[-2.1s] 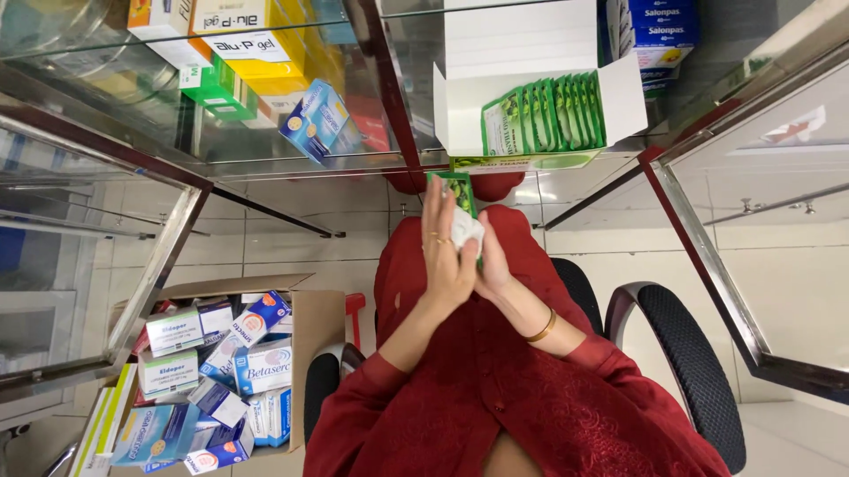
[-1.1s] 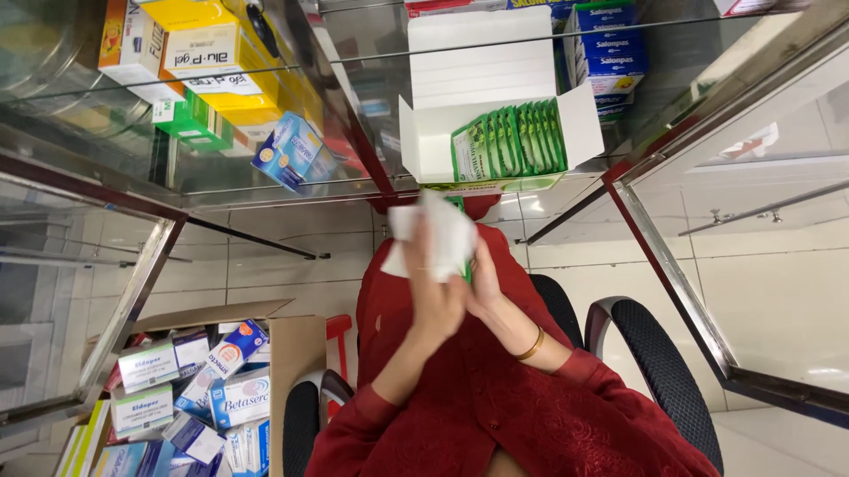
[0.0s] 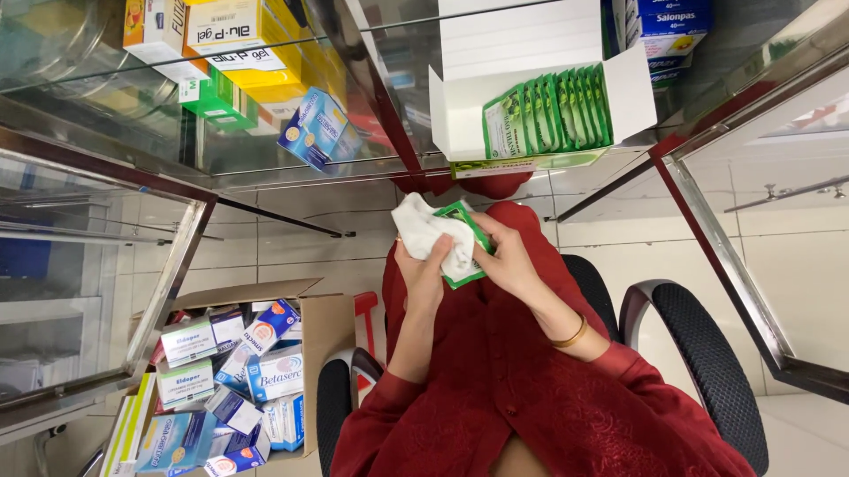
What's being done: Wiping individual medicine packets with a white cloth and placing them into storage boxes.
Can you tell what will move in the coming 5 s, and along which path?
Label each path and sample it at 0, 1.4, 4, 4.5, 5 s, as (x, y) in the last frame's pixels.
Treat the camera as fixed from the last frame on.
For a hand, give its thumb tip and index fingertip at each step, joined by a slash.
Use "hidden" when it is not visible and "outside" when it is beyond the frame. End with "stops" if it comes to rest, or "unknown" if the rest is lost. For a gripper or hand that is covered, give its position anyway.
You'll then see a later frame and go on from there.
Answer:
white cloth: (430, 235) (447, 237) (92, 36) (140, 65) (191, 95)
green medicine sachet: (463, 242) (463, 216) (470, 124) (467, 117) (467, 117)
green medicine sachet: hidden hidden (157, 7) (179, 9) (206, 11)
left hand: (445, 236)/(427, 216) (454, 236)/(442, 223) outside unknown
right hand: (466, 243)/(460, 215) (470, 233)/(475, 210) (453, 148)/(458, 120) (460, 162)/(465, 129) (464, 176)/(467, 144)

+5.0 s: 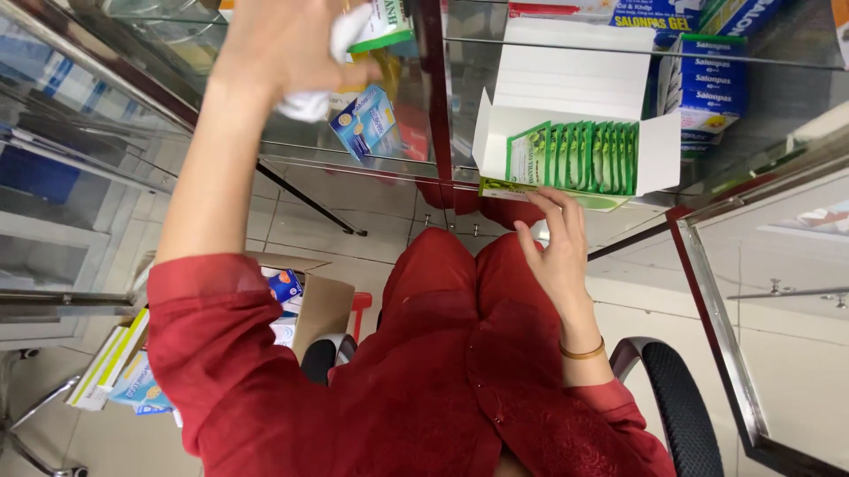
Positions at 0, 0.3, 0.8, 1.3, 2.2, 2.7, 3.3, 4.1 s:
white cloth: (292, 84) (318, 110) (429, 285) (429, 283) (475, 282) (421, 237) (450, 257) (447, 278)
green medicine sachet: (331, 14) (351, 21) (466, 272) (505, 264) (488, 246) (465, 283) (460, 282) (481, 234)
right hand: (519, 223)/(532, 194) (508, 246)/(517, 220) (491, 262)/(454, 246) (541, 254)/(489, 222) (505, 262)/(477, 246) (470, 291)/(461, 262) (479, 279)/(480, 232) (509, 242)/(532, 198)

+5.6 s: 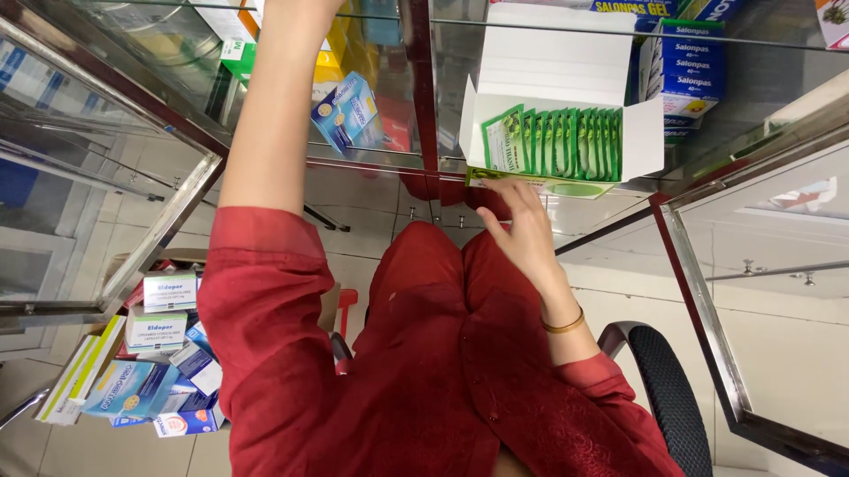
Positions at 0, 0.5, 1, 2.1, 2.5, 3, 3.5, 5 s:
white cloth: hidden (237, 118) (413, 246) (477, 271) (415, 224) (451, 247) (453, 254) outside
green medicine sachet: hidden (298, 36) (494, 212) (477, 229) (455, 266) (472, 264) (492, 224) (504, 138)
left hand: outside (282, 84)/(237, 73) (425, 240)/(416, 220) (500, 280)/(483, 233) (415, 218)/(414, 192) (448, 237)/(460, 205) (481, 254)/(467, 223) outside
right hand: (480, 210)/(485, 182) (461, 230)/(462, 202) (495, 218)/(479, 194) (505, 235)/(464, 224) (464, 264)/(445, 259) (483, 267)/(477, 215) (503, 222)/(517, 184) (486, 175)/(496, 142)

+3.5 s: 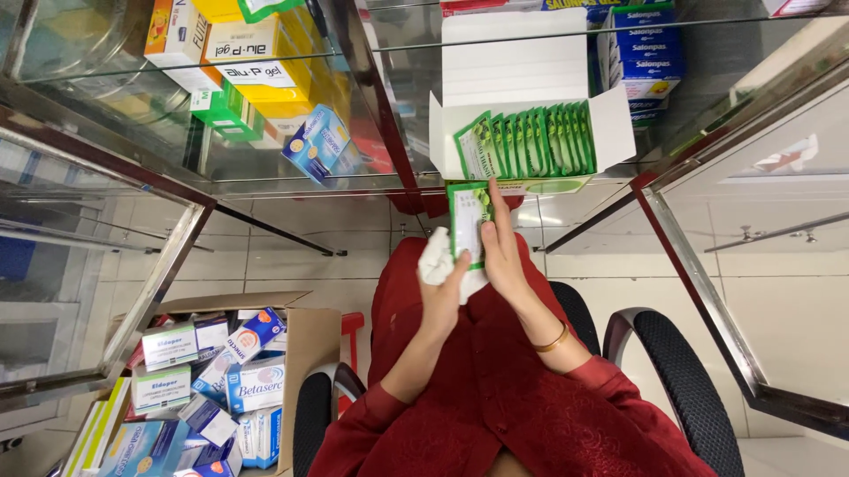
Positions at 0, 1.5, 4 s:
white cloth: (439, 260) outside (388, 281)
green medicine sachet: (470, 225) (466, 139) (473, 150)
green medicine sachet: hidden outside (408, 225)
left hand: (467, 255)/(450, 227) outside (405, 252)/(395, 246)
right hand: (482, 221)/(492, 182) (460, 178)/(464, 145) outside

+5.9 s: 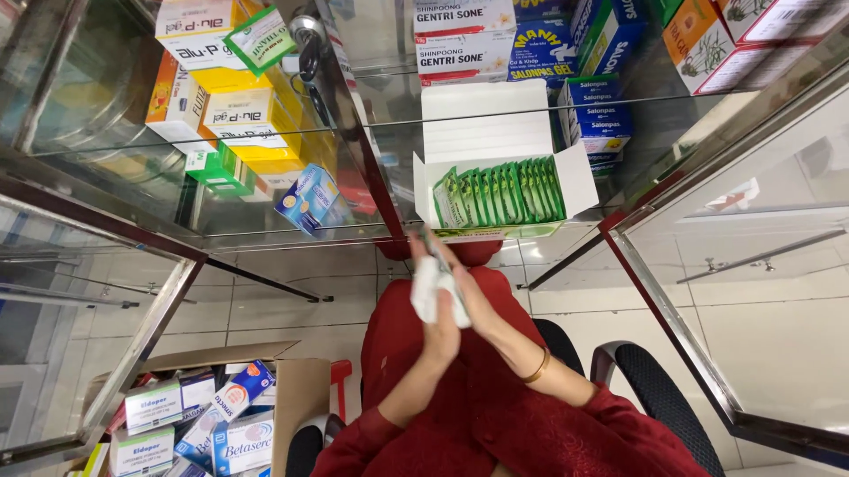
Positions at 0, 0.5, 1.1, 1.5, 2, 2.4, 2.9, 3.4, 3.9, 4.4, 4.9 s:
white cloth: (435, 291) (431, 286) (423, 269) (422, 265) (434, 250) (456, 243) (451, 250) (448, 252) (440, 260) (447, 264) (451, 263)
green medicine sachet: (435, 252) (434, 249) (479, 168) (448, 177) (450, 193) hidden hidden hidden hidden hidden hidden
green and white Bao Thanh box: (496, 192) (496, 192) (496, 192) (496, 192) (496, 192) (504, 177) (496, 183) (492, 185) (493, 184) stops
left hand: (443, 285)/(420, 238) (455, 278)/(439, 247) (433, 252)/(433, 242) (436, 254)/(433, 244) (455, 250)/(420, 216) (473, 249)/(446, 206) (454, 250)/(448, 215) (449, 248)/(444, 218) (442, 255)/(437, 228) (451, 254)/(445, 234) (452, 254)/(448, 229)
right hand: (459, 265)/(436, 234) (445, 255)/(438, 218) (481, 184)/(495, 160) (448, 188)/(462, 163) (571, 186)/(576, 177) (604, 199)/(609, 194) (558, 176)/(569, 155) (535, 176)/(554, 123) (550, 165)/(542, 153) (485, 216)/(467, 185) (490, 213)/(474, 187)

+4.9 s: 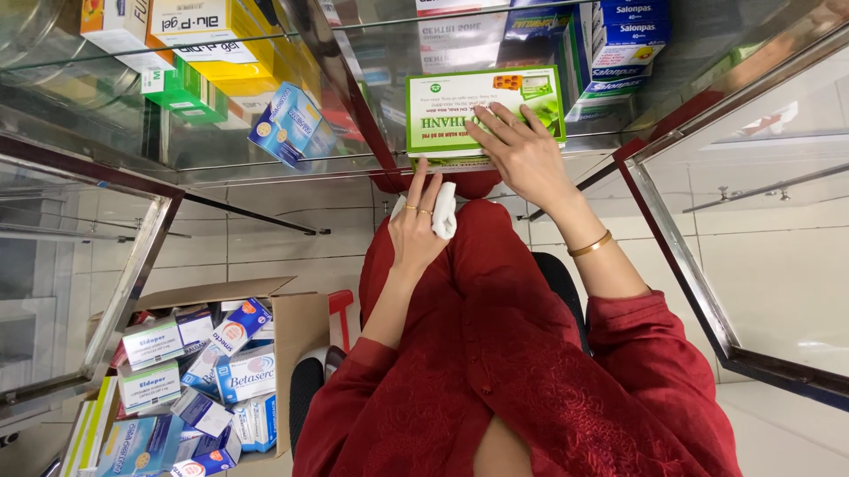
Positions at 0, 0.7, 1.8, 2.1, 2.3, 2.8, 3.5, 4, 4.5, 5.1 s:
white cloth: (442, 211) (445, 206) (415, 229) (391, 222) (393, 206) (439, 203) (401, 193) (432, 224) (421, 223) (419, 221)
green and white Bao Thanh box: (484, 115) (488, 119) (486, 13) (483, 24) stops
small blue medicine box: (287, 125) (287, 125) (287, 125) (287, 125) (287, 125) (287, 125) (372, 205) (385, 220) (394, 235) (383, 225)
left hand: (443, 199)/(438, 172) (447, 203)/(434, 164) (421, 229)/(406, 203) (416, 221)/(389, 195) (398, 219)/(392, 191) (295, 151)/(226, 140) (399, 239)/(367, 217) (387, 241)/(358, 216) (400, 268)/(367, 227) (378, 248)/(363, 217)
right hand: (486, 153)/(469, 122) (496, 166)/(491, 111) (526, 55)/(528, 1) (502, 84)/(521, 38) (412, 221)/(403, 171) (462, 186)/(440, 176) (394, 203)/(394, 163) (424, 208)/(412, 194) (406, 212)/(396, 199) (417, 228)/(409, 193)

